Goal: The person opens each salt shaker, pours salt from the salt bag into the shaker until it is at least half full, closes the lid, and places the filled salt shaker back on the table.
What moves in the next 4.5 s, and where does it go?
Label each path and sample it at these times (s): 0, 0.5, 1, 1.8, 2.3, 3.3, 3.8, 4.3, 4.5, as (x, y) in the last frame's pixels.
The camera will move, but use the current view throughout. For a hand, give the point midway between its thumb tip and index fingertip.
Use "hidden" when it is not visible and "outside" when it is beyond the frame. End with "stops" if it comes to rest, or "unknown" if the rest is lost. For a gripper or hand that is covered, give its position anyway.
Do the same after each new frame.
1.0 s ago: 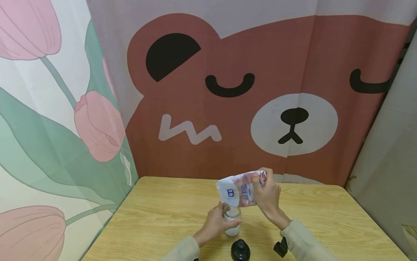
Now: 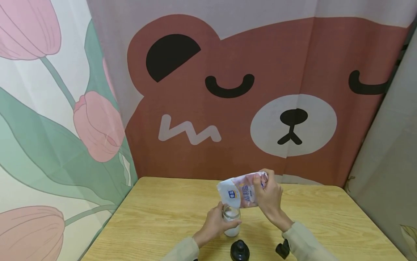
pink and white salt bag: (244, 190) (245, 191) (244, 192) (244, 191) (244, 192) (251, 195) stops
right hand: (260, 175) (260, 176) (259, 177) (260, 176) (260, 177) (269, 183) (270, 183) stops

